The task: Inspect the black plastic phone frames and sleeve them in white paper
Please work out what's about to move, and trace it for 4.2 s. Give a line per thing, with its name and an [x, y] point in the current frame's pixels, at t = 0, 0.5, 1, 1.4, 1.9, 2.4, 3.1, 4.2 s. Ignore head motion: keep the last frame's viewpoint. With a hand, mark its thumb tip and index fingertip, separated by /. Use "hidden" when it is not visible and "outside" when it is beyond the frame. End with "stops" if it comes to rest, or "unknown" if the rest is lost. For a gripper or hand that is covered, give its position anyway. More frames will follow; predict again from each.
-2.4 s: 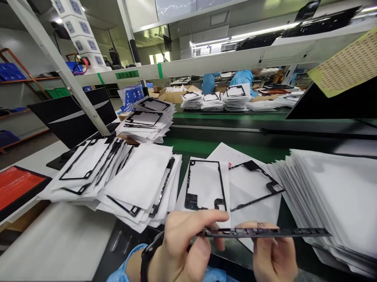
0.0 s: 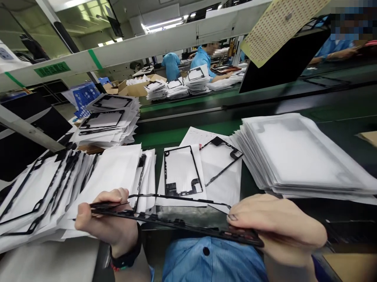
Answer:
black plastic frame: [174, 217] [167, 229] [167, 203] [188, 171] [210, 177] [218, 179] [175, 194] [179, 214]
left hand: [77, 205]/[116, 200] [83, 206]/[117, 202] [110, 186]/[125, 178] [168, 181]/[170, 190] [158, 184]/[144, 193] [159, 192]/[158, 202] [85, 217]/[128, 173] [110, 180]/[151, 161]
right hand: [236, 226]/[228, 220] [254, 278]/[224, 257] [243, 208]/[213, 220] [240, 164]/[226, 167] [357, 212]/[263, 172] [344, 212]/[258, 163] [243, 170]/[248, 175] [198, 215]/[201, 224]

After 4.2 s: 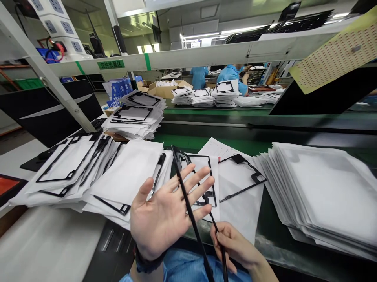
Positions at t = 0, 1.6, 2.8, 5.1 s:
black plastic frame: [203, 223] [216, 194] [219, 212] [143, 165]
left hand: [156, 171]/[193, 164] [184, 210]/[190, 205] [188, 257]/[193, 251] unknown
right hand: [216, 231]/[215, 242] [270, 246]/[251, 231] unknown

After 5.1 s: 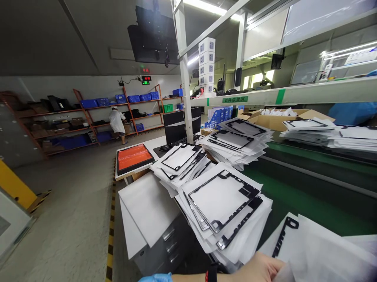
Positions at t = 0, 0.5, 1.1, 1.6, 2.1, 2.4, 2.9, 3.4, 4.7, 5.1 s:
white paper sheet: hidden [247, 202] [225, 196] stops

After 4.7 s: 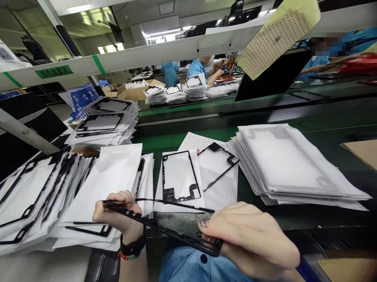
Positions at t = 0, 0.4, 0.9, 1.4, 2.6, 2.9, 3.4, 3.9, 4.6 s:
black plastic frame: [165, 222] [192, 203] [189, 169] [194, 185] [154, 196] [150, 200] [169, 208] [184, 187] [195, 171]
left hand: [104, 201]/[122, 204] [143, 173]/[122, 164] [154, 179]/[155, 177] [149, 195]/[143, 185] [173, 213]/[163, 214] [180, 215]/[168, 217] [216, 211]/[203, 213] [187, 237]/[189, 233] [169, 197]/[174, 195]
right hand: [212, 261]/[198, 237] [230, 167]/[219, 192] [245, 173]/[228, 170] [338, 275]/[235, 185] [222, 178]/[194, 171] [214, 176]/[187, 175] [201, 179]/[183, 187] [207, 200]/[202, 209] [229, 202]/[222, 204]

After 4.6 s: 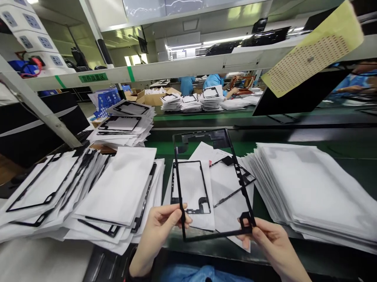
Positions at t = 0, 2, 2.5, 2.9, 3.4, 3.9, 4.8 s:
black plastic frame: [211, 184] [107, 184] hidden hidden hidden hidden hidden
black plastic frame: hidden hidden hidden hidden [260, 239] [257, 251] [227, 243]
white paper sheet: [312, 186] [192, 173] [153, 168] [113, 185] [111, 188] stops
left hand: [184, 208]/[187, 207] [165, 207]/[179, 189] [100, 182]/[103, 185] [101, 186]/[92, 180] [201, 254]/[214, 213] [206, 279]/[216, 223] [203, 246]/[219, 217]

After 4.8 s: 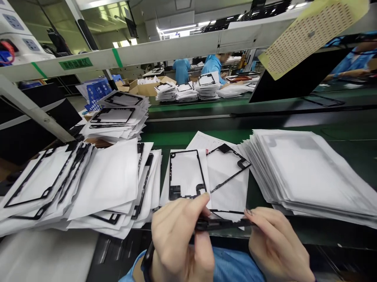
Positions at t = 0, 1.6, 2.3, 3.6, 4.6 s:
black plastic frame: [223, 221] [215, 228] [212, 203] [222, 223] [222, 237]
left hand: [199, 224]/[214, 197] [103, 262]/[137, 226] [187, 204]/[176, 178] unknown
right hand: [252, 215]/[241, 213] [316, 240]/[305, 228] [267, 218]/[260, 212] [260, 209]/[260, 206] [299, 258]/[287, 245]

